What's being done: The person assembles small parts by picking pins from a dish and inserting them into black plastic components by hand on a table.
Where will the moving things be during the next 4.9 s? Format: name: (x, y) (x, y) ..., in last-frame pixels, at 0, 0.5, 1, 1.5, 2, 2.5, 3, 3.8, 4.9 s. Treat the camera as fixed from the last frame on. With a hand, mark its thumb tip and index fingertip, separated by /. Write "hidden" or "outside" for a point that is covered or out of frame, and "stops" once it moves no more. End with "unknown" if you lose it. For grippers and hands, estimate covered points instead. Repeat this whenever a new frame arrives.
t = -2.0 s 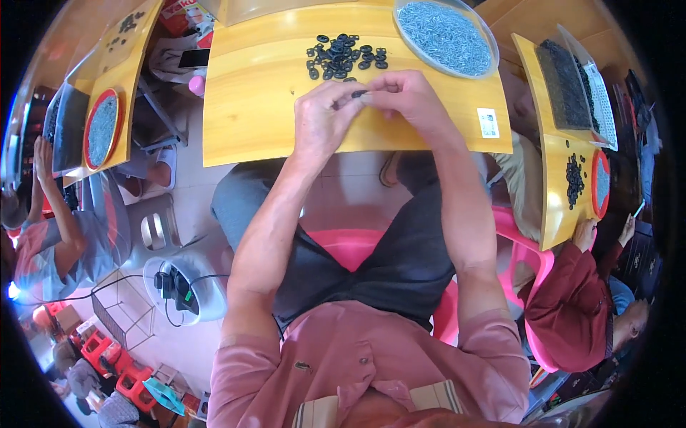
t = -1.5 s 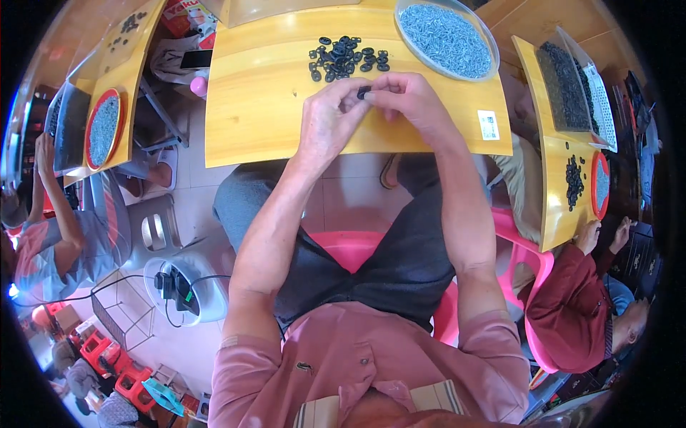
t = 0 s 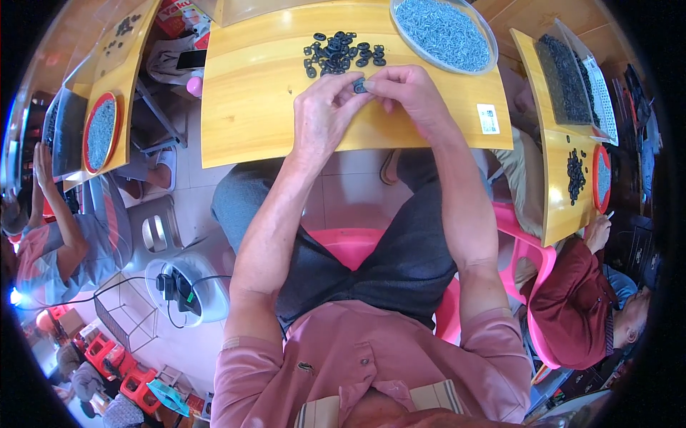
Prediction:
left hand: (368, 95)/(357, 76) (365, 97)/(358, 82) (363, 99)/(358, 73) (315, 68)/(312, 54) (312, 63)/(313, 56) (325, 70)/(326, 62) (327, 77)/(325, 66) (327, 78)/(322, 68) (326, 63)/(329, 58)
right hand: (369, 85)/(367, 92) (367, 86)/(366, 95) (372, 88)/(372, 95) outside (371, 73)/(371, 69) (362, 81)/(364, 74) (370, 84)/(375, 77) (365, 75)/(369, 73) (343, 67)/(345, 63)

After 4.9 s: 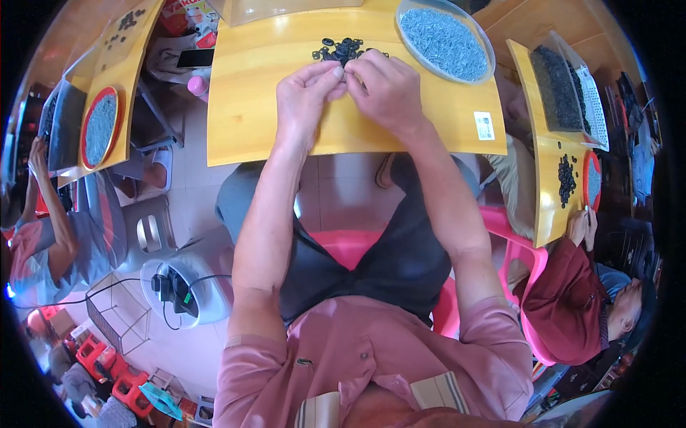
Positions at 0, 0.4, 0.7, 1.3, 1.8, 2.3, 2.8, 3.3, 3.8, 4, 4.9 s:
black plastic slotted insert: hidden hidden hidden (345, 78) (349, 79) (351, 79) (352, 80) (355, 85) (358, 79) (360, 78) (398, 58)
left hand: (337, 68)/(338, 63) (328, 68)/(326, 62) (330, 72)/(330, 64) (339, 78)/(340, 70) (341, 78)/(341, 67) (347, 81)/(347, 72) (350, 81)/(349, 72) (353, 86)/(352, 77) (350, 79)/(351, 71) (354, 82)/(353, 75) (372, 91)/(367, 83)
right hand: (353, 73)/(356, 69) (362, 87)/(366, 86) (357, 85)/(362, 86) (353, 82)/(357, 81) (356, 83)/(358, 80) (367, 78)/(369, 74) (369, 78)/(370, 78) (367, 81)/(369, 78) (366, 83)/(365, 80) (367, 78)/(365, 77) (405, 62)/(400, 58)

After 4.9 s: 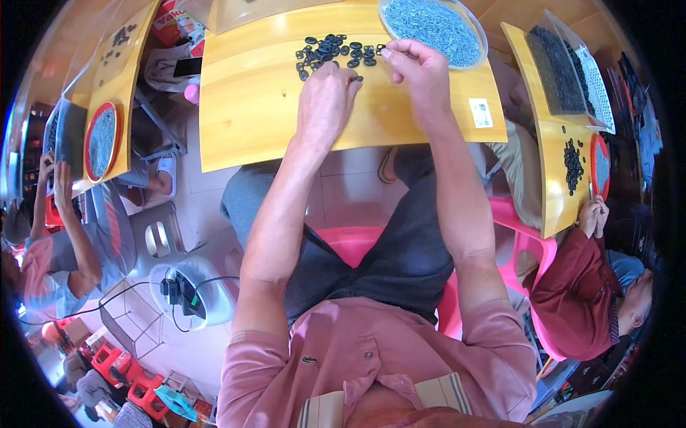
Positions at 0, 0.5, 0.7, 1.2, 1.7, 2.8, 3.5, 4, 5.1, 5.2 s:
black plastic slotted insert: (381, 49) (369, 58) (366, 62) (365, 65) (359, 70) (363, 73) (359, 81) (356, 83) (359, 88) (357, 92)
black oval plastic shell: (357, 78) (359, 76) (357, 80) (350, 80) hidden (345, 81) (349, 82) (350, 83) (356, 89) (354, 92)
left hand: (358, 85)/(353, 78) (359, 80)/(357, 75) (359, 81)/(359, 73) (343, 81)/(348, 70) (344, 81)/(343, 72) (344, 85)/(341, 71) (350, 89)/(347, 72) (351, 88)/(349, 73) (362, 97)/(356, 79) (364, 100)/(358, 81)
right hand: (387, 52)/(383, 49) (379, 58)/(371, 56) (378, 60)/(369, 58) (375, 64)/(367, 63) (369, 69)/(361, 66) (370, 74)/(366, 74) (367, 83)/(366, 82) (365, 82)/(362, 84) (364, 87)/(367, 97) (364, 90)/(367, 98)

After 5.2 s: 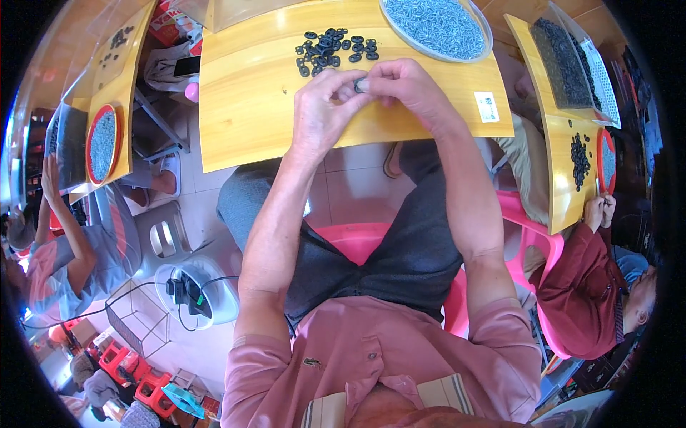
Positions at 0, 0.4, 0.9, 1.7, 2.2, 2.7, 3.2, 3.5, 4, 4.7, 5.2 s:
small metal pin: hidden hidden hidden hidden hidden hidden hidden hidden hidden (437, 29) (359, 64)
left hand: (367, 93)/(361, 73) (367, 92)/(360, 76) (364, 97)/(361, 81) (347, 88)/(345, 83) (337, 88)/(333, 84) (338, 89)/(333, 79) (339, 67)/(340, 65) (329, 65)/(333, 58) (334, 70)/(335, 62) (339, 75)/(336, 62) (346, 74)/(344, 60)
right hand: (367, 83)/(370, 91) (365, 83)/(369, 92) (364, 91)/(370, 97) outside (385, 42)/(384, 37) (378, 43)/(378, 39) (356, 57)/(361, 58) (344, 72)/(346, 66) (436, 38)/(434, 32) (438, 32)/(437, 28) (370, 64)/(365, 61)

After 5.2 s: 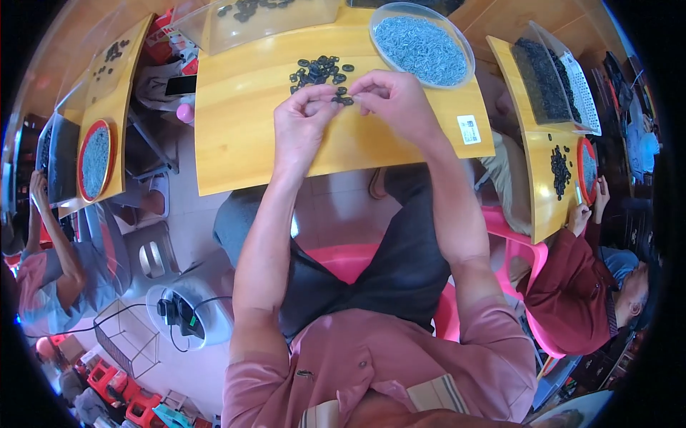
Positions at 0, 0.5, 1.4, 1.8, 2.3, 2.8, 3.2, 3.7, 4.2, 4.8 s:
black plastic slotted insert: (338, 100) (342, 104) (341, 101) (343, 101) (344, 103) (342, 94) (339, 93) (343, 90) (344, 88) (363, 87)
left hand: (337, 104)/(335, 91) (336, 110)/(338, 94) (340, 106)/(337, 91) (340, 105)/(338, 92) (341, 106)/(339, 95) (339, 100)/(335, 88) (339, 97)/(329, 83) (340, 96)/(337, 84) (339, 94)/(338, 87) (325, 98)/(319, 86)
right hand: (359, 95)/(354, 92) (354, 99)/(349, 94) (349, 97)/(349, 96) (353, 100)/(348, 94) (351, 100)/(349, 96) (350, 98)/(349, 94) (347, 95)/(342, 90) (351, 91)/(346, 89) (350, 90)/(345, 89) (367, 85)/(368, 84)

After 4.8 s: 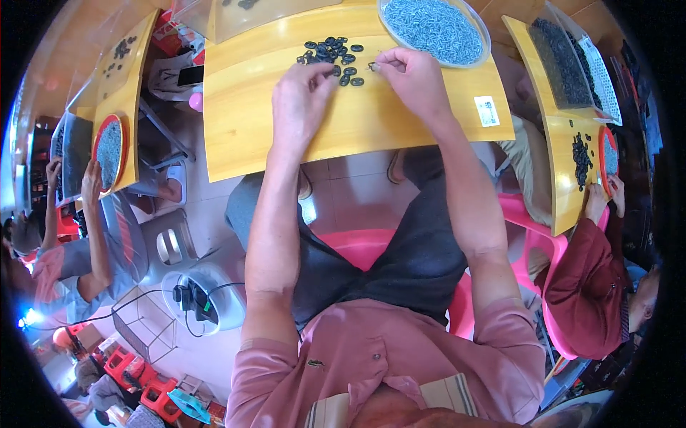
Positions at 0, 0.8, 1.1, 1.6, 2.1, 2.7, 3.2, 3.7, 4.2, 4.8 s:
black plastic slotted insert: (372, 66) (366, 64) (365, 64) (387, 44) (534, 55) (474, 52) (356, 60) (348, 59) (352, 71) (351, 70)
black oval plastic shell: (344, 80) (340, 88) (345, 84) (409, 88) (467, 97) (407, 106) hidden hidden hidden hidden
left hand: (332, 79)/(326, 68) (343, 94)/(339, 84) (339, 88)/(336, 82) (382, 111)/(378, 95) (461, 114)/(459, 91) (411, 110)/(405, 101) (343, 106)/(338, 101) (333, 81)/(327, 71) (338, 86)/(334, 82) (337, 83)/(335, 80)
right hand: (376, 65)/(377, 64) (373, 65)/(370, 65) (373, 63)/(367, 65) (396, 45)/(390, 46) (535, 61)/(531, 57) (481, 57)/(476, 52) (359, 59)/(356, 56) (356, 57)/(352, 53) (358, 69)/(357, 61) (359, 71)/(354, 61)

